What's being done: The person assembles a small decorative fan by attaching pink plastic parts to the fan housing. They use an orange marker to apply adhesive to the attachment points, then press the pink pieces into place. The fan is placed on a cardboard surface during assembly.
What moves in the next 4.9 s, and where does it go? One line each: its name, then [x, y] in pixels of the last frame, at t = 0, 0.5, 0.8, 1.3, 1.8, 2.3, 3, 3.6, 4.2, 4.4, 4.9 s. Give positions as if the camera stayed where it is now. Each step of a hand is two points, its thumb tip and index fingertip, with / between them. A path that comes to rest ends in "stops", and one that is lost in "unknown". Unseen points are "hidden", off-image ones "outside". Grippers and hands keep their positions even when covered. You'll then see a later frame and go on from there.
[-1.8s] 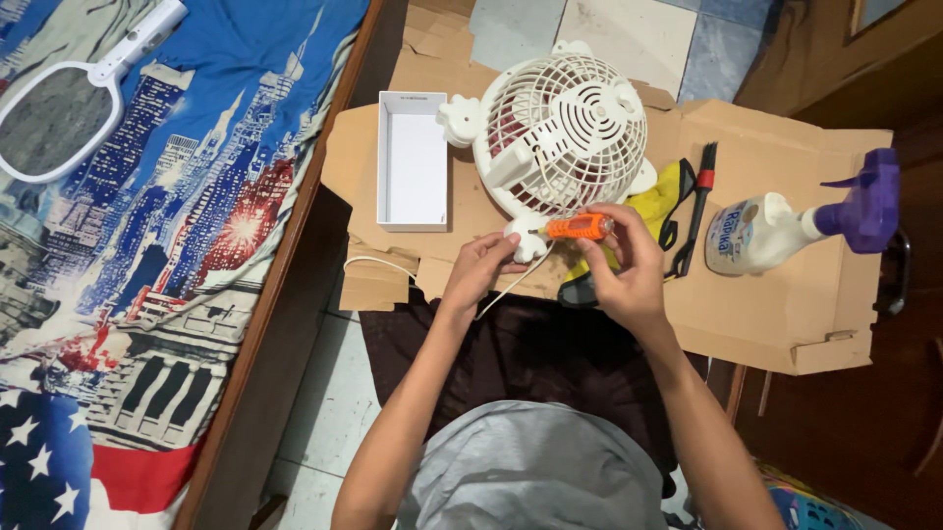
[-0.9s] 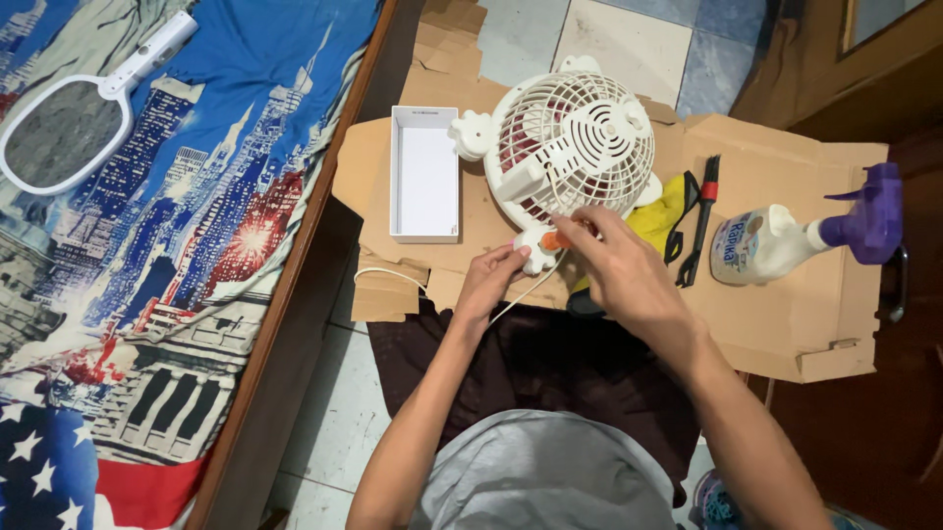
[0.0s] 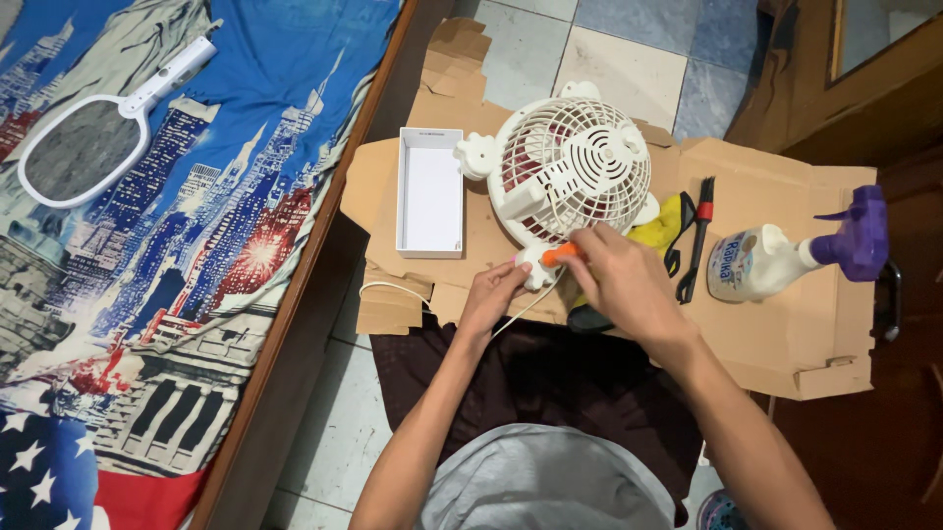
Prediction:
right hand: [563, 258]/[570, 243] [559, 260]/[582, 254] [562, 263]/[571, 250] [550, 258]/[580, 254] [553, 258]/[582, 250] [560, 267]/[570, 239] [567, 260]/[572, 244] [557, 257]/[577, 246] [556, 260]/[577, 253] stops

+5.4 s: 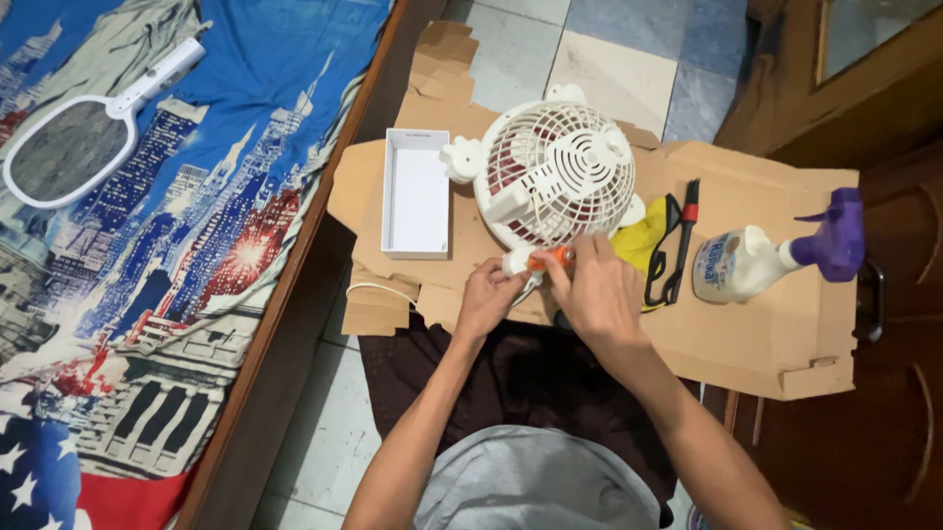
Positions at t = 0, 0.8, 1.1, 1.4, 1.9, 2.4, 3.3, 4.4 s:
orange screwdriver: [548, 259] [541, 264] [537, 265] [537, 264] [540, 261] [658, 259] [618, 283] [638, 281]
left hand: [526, 274]/[522, 263] [525, 276]/[521, 260] [524, 278]/[521, 263] [524, 278]/[520, 263] [525, 275]/[523, 261] [523, 272]/[515, 254] [472, 273]/[474, 265] [433, 277]/[410, 256]
right hand: [539, 259]/[571, 241] [540, 245]/[572, 267] [545, 278]/[543, 241] [551, 279]/[543, 252] [542, 266]/[554, 263] [684, 267]/[684, 251] [626, 291]/[631, 259] [435, 243]/[437, 242]

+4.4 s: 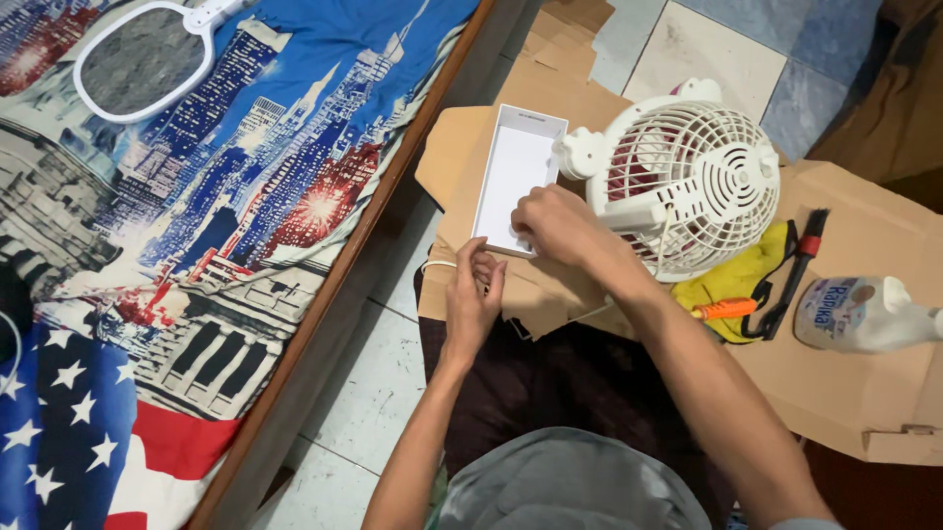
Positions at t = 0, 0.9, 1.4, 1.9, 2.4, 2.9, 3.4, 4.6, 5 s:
orange screwdriver: [722, 309] [722, 309] [722, 309] [722, 309] [722, 309] [722, 309] [722, 309] [722, 309] [690, 307]
left hand: [502, 263]/[482, 237] [501, 262]/[479, 240] [508, 262]/[483, 240] [509, 261]/[484, 237] [516, 295]/[484, 266] [639, 336]/[644, 320] [647, 303]/[639, 267] [650, 301]/[640, 268] [649, 298]/[649, 275]
right hand: [516, 230]/[519, 229] [513, 222]/[514, 220] [531, 238]/[522, 227] [521, 240]/[507, 242] [541, 248]/[540, 236] [692, 282]/[695, 276] [675, 265]/[679, 258] [676, 279]/[677, 263] [706, 318]/[704, 290]

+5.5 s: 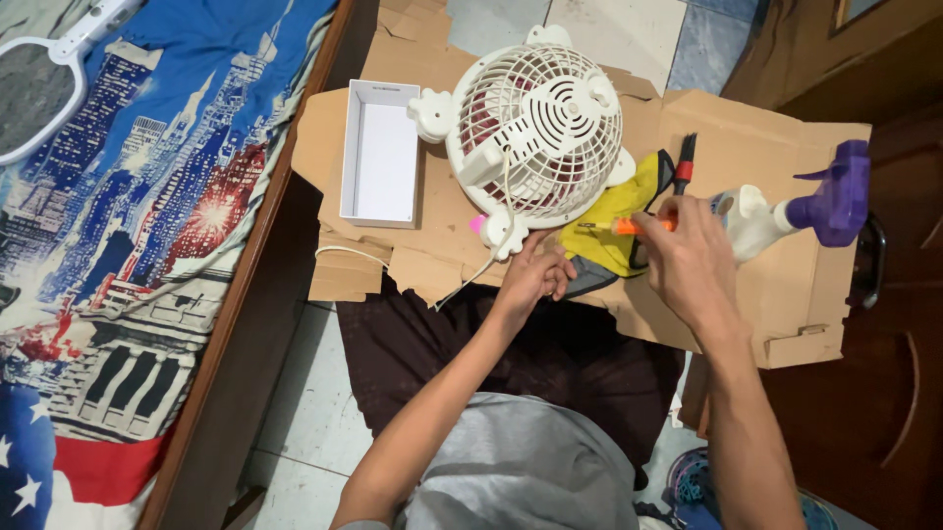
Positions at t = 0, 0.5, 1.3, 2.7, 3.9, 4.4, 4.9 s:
orange screwdriver: [631, 227] [620, 221] [619, 224] [617, 224] [609, 204] [600, 204] [596, 202]
left hand: [563, 247]/[564, 220] [565, 246]/[565, 221] [569, 274]/[577, 228] [568, 273]/[567, 221] [562, 255]/[568, 220] stops
right hand: [650, 248]/[639, 219] [635, 237]/[625, 213] [632, 238]/[628, 215] [629, 238]/[624, 213] [607, 205]/[624, 183] [600, 207]/[611, 178] [610, 215]/[602, 179]

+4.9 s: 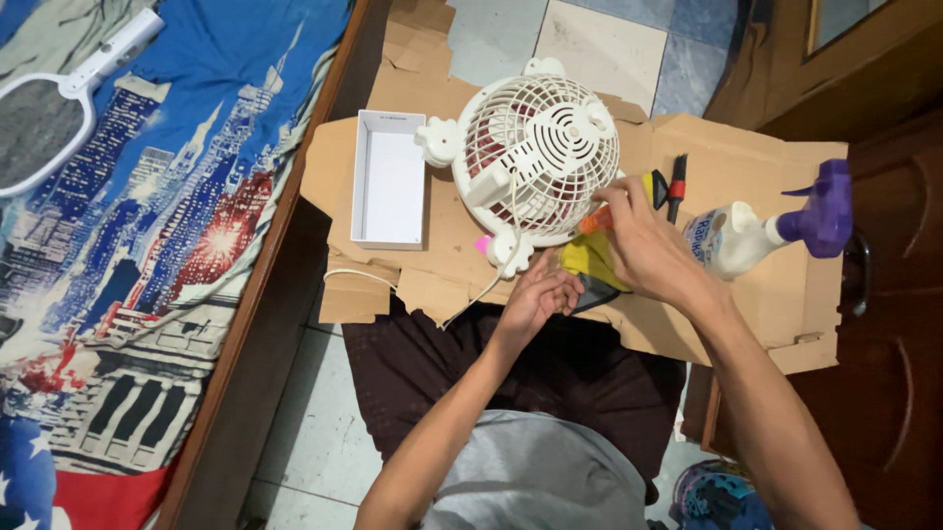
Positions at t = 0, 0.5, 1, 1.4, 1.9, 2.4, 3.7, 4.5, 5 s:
left hand: [563, 271]/[564, 234] [562, 271]/[560, 233] [549, 296]/[557, 283] [496, 253]/[491, 241] [507, 254]/[500, 248] stops
right hand: [607, 232]/[599, 198] [595, 230]/[594, 209] [603, 232]/[596, 212] [612, 239]/[596, 211] [593, 234]/[611, 206] [606, 231]/[618, 203] [614, 238]/[602, 217] [605, 238]/[614, 201] [602, 239]/[621, 209]

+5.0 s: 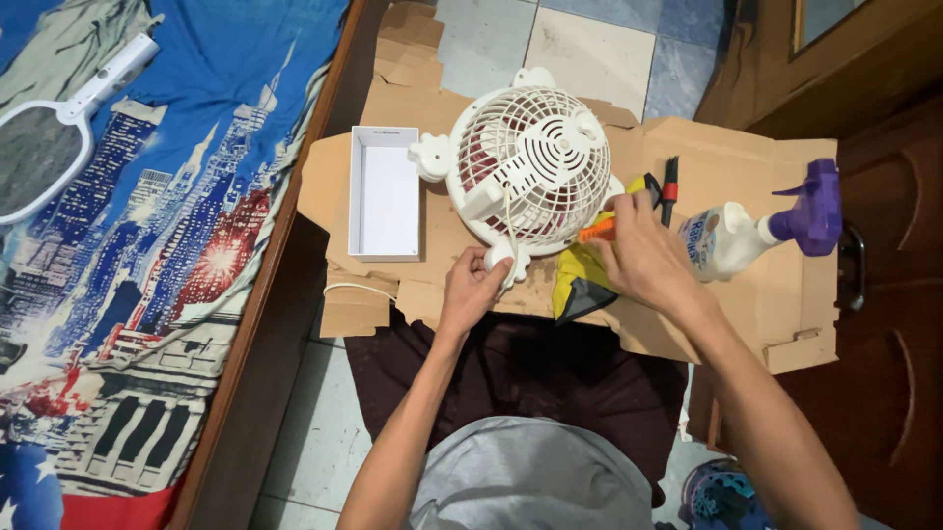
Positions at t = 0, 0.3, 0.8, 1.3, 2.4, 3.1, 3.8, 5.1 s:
small white fan: [529, 169] [529, 169] [530, 169] [529, 169] [527, 166] [526, 167] [519, 149] [521, 149]
orange screwdriver: [595, 230] [593, 229] [589, 231] [590, 235] [592, 233] [601, 232] [634, 266] [624, 268]
small pink plastic piece: [483, 255] [483, 255] [483, 255] [483, 255] [483, 255] [483, 255] [483, 255] [523, 267]
left hand: [507, 261]/[499, 260] [507, 260]/[499, 257] [511, 258]/[502, 255] [511, 258]/[502, 256] [505, 259]/[496, 256] [503, 255]/[493, 253] [478, 227]/[481, 229] [501, 227]/[494, 223]
right hand: [598, 243]/[615, 212] [590, 228]/[605, 215] [605, 237]/[596, 215] [598, 243]/[595, 210] [588, 237]/[590, 201] [583, 229]/[607, 218] [637, 260]/[645, 244] [533, 269]/[532, 264]

